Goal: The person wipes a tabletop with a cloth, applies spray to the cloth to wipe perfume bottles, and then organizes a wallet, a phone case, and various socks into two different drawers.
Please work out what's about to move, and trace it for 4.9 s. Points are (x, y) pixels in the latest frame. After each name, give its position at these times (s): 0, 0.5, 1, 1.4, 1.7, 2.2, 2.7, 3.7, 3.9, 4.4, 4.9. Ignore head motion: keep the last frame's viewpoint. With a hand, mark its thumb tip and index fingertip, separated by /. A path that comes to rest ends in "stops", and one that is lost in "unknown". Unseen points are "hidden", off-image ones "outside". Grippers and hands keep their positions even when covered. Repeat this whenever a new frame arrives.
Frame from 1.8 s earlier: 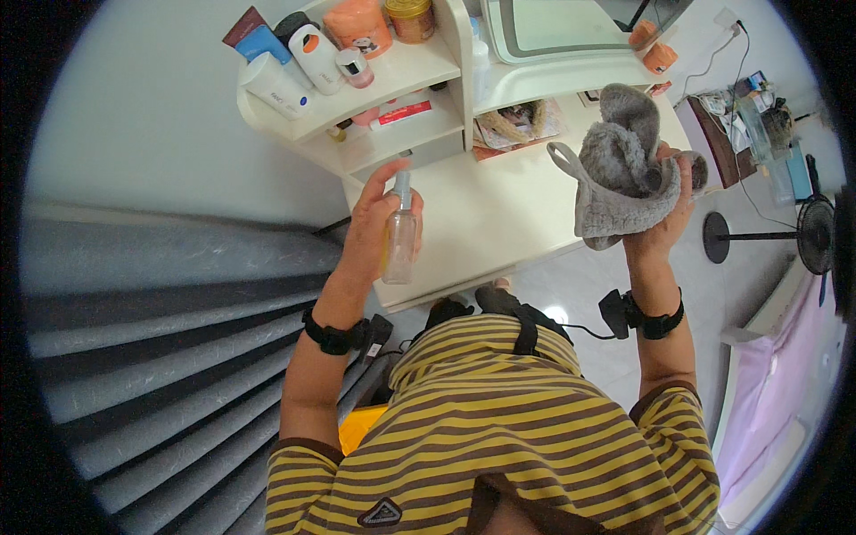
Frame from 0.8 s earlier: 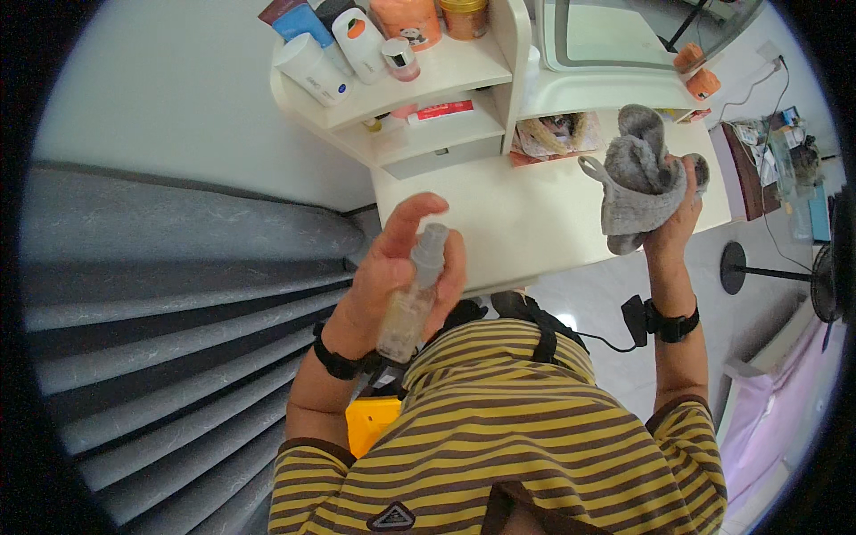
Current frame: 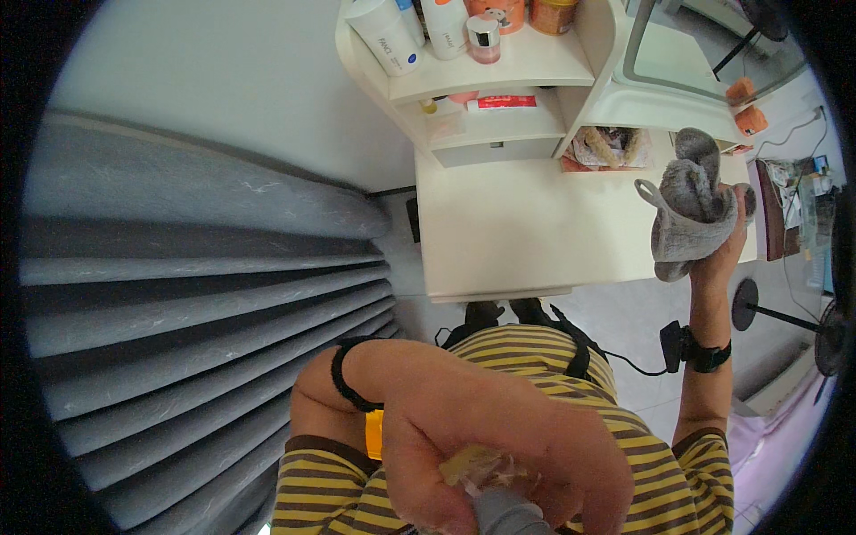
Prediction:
clear spray bottle: (492, 492) (575, 238) (565, 254) (558, 350) (623, 410) (604, 398) (341, 397) (579, 290) (576, 290) (552, 280) (465, 232)
gray cloth: (693, 207) (662, 219) (643, 220) (613, 219) (623, 225) (615, 220) (651, 257) (625, 233) (622, 240) (594, 233) (548, 72)
left hand: outside/(573, 526) (596, 263)/(610, 210) (585, 281)/(610, 231) (580, 374)/(630, 342) (667, 415)/(687, 409) (644, 400)/(671, 390) (321, 400)/(360, 415) (605, 292)/(607, 258) (603, 293)/(604, 265) (582, 278)/(576, 253) (463, 209)/(483, 178)
right hand: (725, 200)/(718, 183) (700, 210)/(674, 197) (672, 190)/(649, 187) (616, 186)/(608, 177) (618, 190)/(611, 181) (613, 186)/(608, 181) (667, 223)/(658, 232) (675, 227)/(626, 223) (672, 223)/(623, 230) (586, 247)/(597, 227) (550, 90)/(541, 55)

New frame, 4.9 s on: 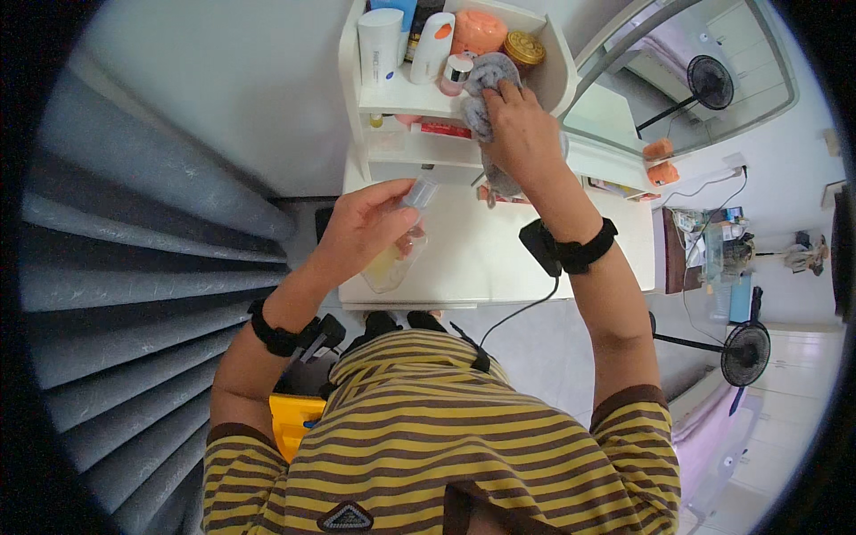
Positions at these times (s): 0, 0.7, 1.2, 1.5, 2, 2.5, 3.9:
clear spray bottle: (399, 238) (408, 186) (456, 137) (439, 143) (457, 126) (518, 77) (521, 81)
gray cloth: (492, 114) (510, 197) (517, 76) (518, 100) (523, 235) (545, 272) (586, 64)
left hand: (403, 217)/(422, 193) (419, 169)/(421, 147) (469, 126)/(458, 106) (452, 131)/(444, 112) (468, 123)/(447, 97) (536, 75)/(512, 49) (534, 140)/(543, 94)
right hand: (489, 128)/(491, 98) (516, 194)/(508, 160) (512, 70)/(517, 50) (521, 89)/(532, 52) (522, 224)/(525, 191) (543, 264)/(547, 237) (590, 60)/(590, 30)

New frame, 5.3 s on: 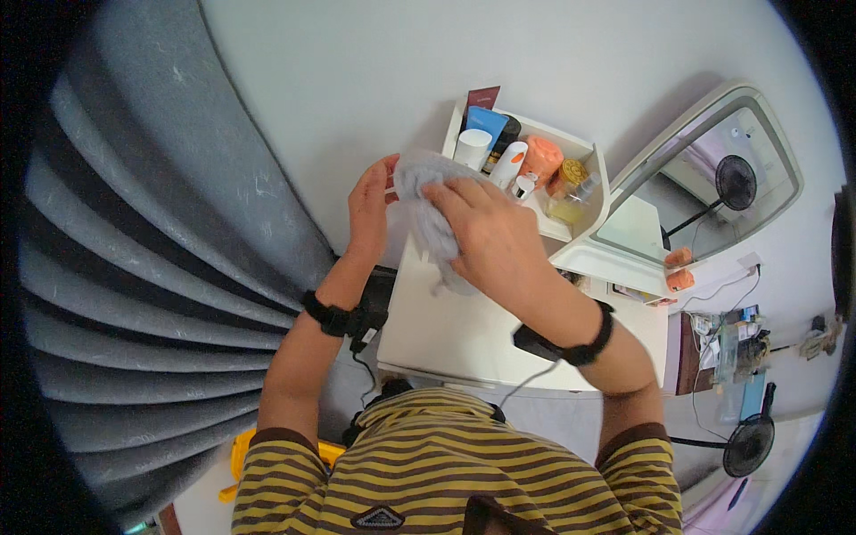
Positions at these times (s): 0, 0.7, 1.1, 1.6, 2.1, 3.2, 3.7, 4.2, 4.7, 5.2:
gray cloth: (431, 207) (409, 134) (421, 165) (395, 203) (399, 224) (374, 281) (450, 260) (350, 293) (380, 302) (390, 310)
white cosmetic bottle with blue dot: (471, 150) (471, 150) (479, 157) (476, 159) (488, 242) (475, 280) (476, 272) (496, 226) (481, 168) (478, 163)
left hand: (391, 172)/(396, 159) (413, 124)/(422, 103) (430, 145)/(442, 127) (400, 192)/(396, 152) (405, 214)/(407, 181) (386, 298)/(404, 281) (430, 295)/(458, 273) (372, 288)/(380, 276) (384, 293)/(394, 277) (392, 297)/(398, 281)
right hand: (461, 242)/(441, 194) (466, 182)/(469, 160) (485, 179)/(492, 155) (474, 170)/(494, 141) (464, 252)/(484, 226) (450, 292)/(460, 267) (447, 293)/(453, 264) (473, 243)/(490, 206) (484, 172)/(488, 139) (482, 163)/(485, 131)

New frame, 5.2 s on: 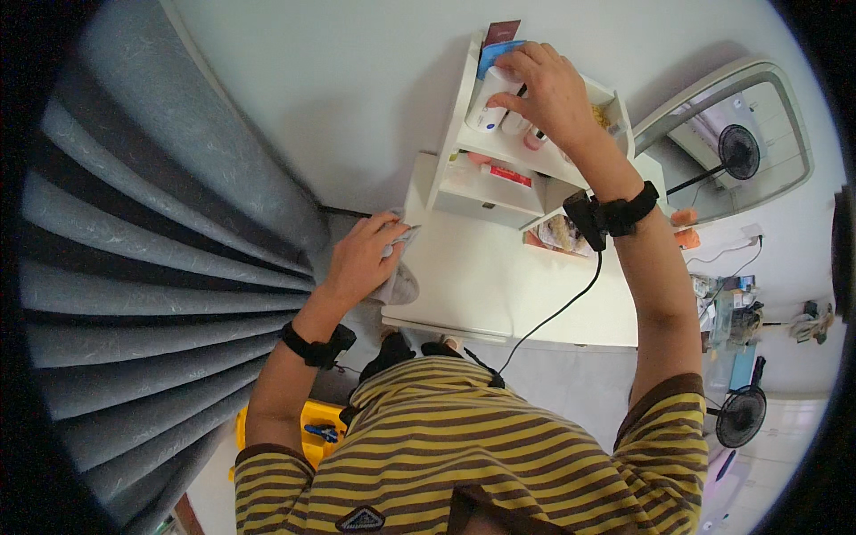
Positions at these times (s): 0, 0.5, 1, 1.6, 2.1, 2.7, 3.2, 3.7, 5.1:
gray cloth: (396, 261) (400, 265) (395, 295) (483, 276) (494, 260) (484, 257) (406, 233) (387, 323) (514, 300)
white drawer: hidden hidden (439, 332) (439, 332) (439, 332) (439, 332) (439, 332) hidden (456, 324)
left hand: (397, 246)/(403, 228) (400, 247)/(402, 229) (388, 285)/(377, 269) (481, 292)/(469, 253) (408, 339)/(395, 307) (350, 358)/(334, 335) (339, 369)/(320, 351) (346, 377)/(331, 360) (433, 314)/(446, 308)
right hand: (498, 99)/(501, 66) (499, 103)/(506, 62) (488, 305)/(484, 296) (480, 292)/(481, 261) (489, 244)/(507, 225) (484, 238)/(501, 223) (389, 234)/(385, 214) (388, 340)/(378, 332) (512, 299)/(504, 284)

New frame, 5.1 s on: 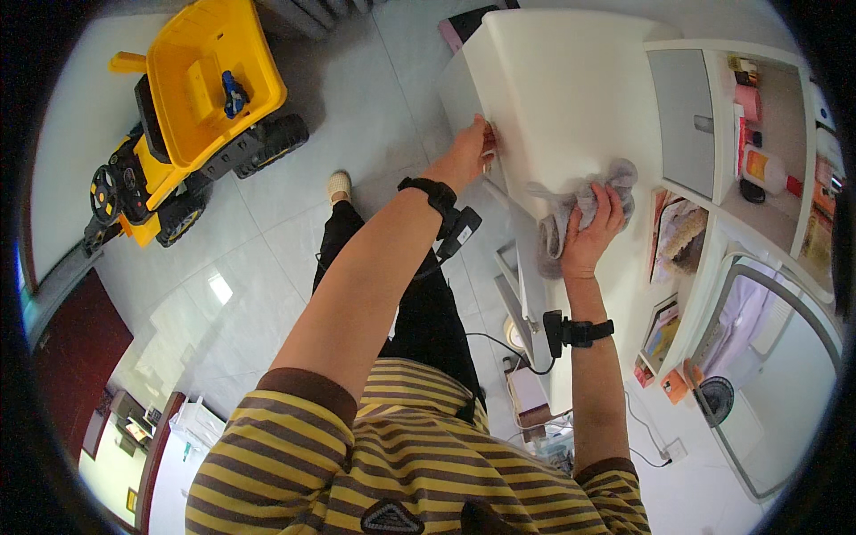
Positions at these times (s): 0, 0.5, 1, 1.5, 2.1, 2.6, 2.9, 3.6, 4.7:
gray cloth: (578, 211) (579, 211) (357, 180) (428, 270) (566, 184) (566, 181) (565, 181) (577, 183) (417, 257)
white drawer: (490, 150) (456, 140) (424, 152) stops
brown leather wallet: hidden (464, 107) (464, 107) (464, 106) (439, 98) (438, 100) (431, 101) (403, 98) (254, 128)
left hand: (483, 115)/(498, 129) (400, 131)/(423, 154) (332, 143)/(378, 142) (431, 150)/(420, 84) (414, 147)/(406, 70) (406, 103)/(411, 92) (392, 98)/(392, 86) (402, 101)/(398, 90) (245, 140)/(243, 134)
right hand: (577, 208)/(596, 186) (584, 206)/(600, 186) (368, 182)/(366, 141) (431, 281)/(426, 250) (579, 177)/(603, 159) (581, 176)/(603, 160) (581, 174)/(603, 160) (582, 179)/(599, 157) (410, 258)/(398, 231)

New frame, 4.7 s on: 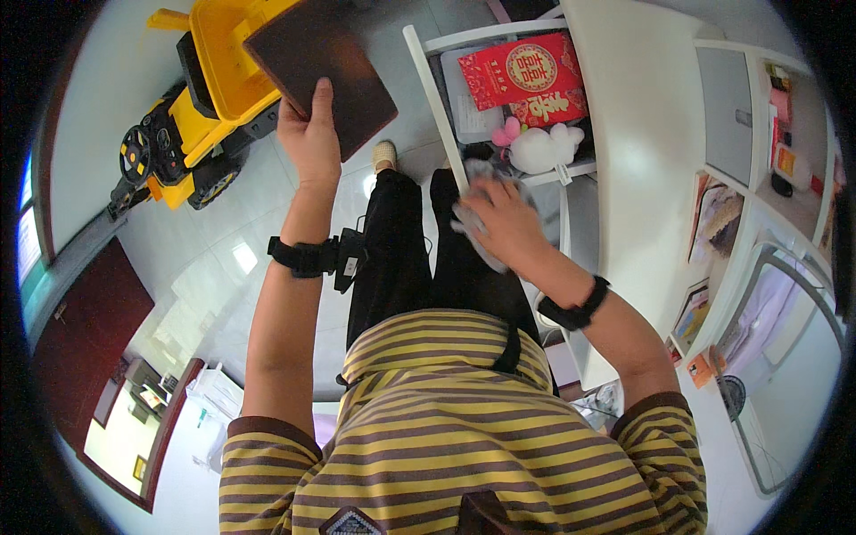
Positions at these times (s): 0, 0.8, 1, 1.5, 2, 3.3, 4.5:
gray cloth: (484, 214) (539, 124) (515, 133) (542, 116) (504, 157) (566, 188) (514, 234)
brown leather wallet: (321, 78) (349, 113) (371, 116) (459, 188) (437, 191) (440, 206) (360, 171)
light blue phone case: (468, 100) (468, 100) (468, 100) (468, 100) (452, 91) (599, 157) (387, 180)
red envelope: (522, 71) (516, 73) (546, 71) (531, 67) (546, 80) stops
left hand: (322, 83)/(317, 79) (354, 122)/(351, 117) (372, 125)/(368, 116) (443, 188)/(455, 173) (424, 190)/(429, 179) (403, 206)/(419, 182) (345, 167)/(379, 150)
right hand: (476, 215)/(467, 187) (521, 92)/(516, 49) (495, 99)/(499, 66) (527, 80)/(521, 43) (487, 119)/(491, 88) (582, 158)/(591, 129) (508, 200)/(497, 171)

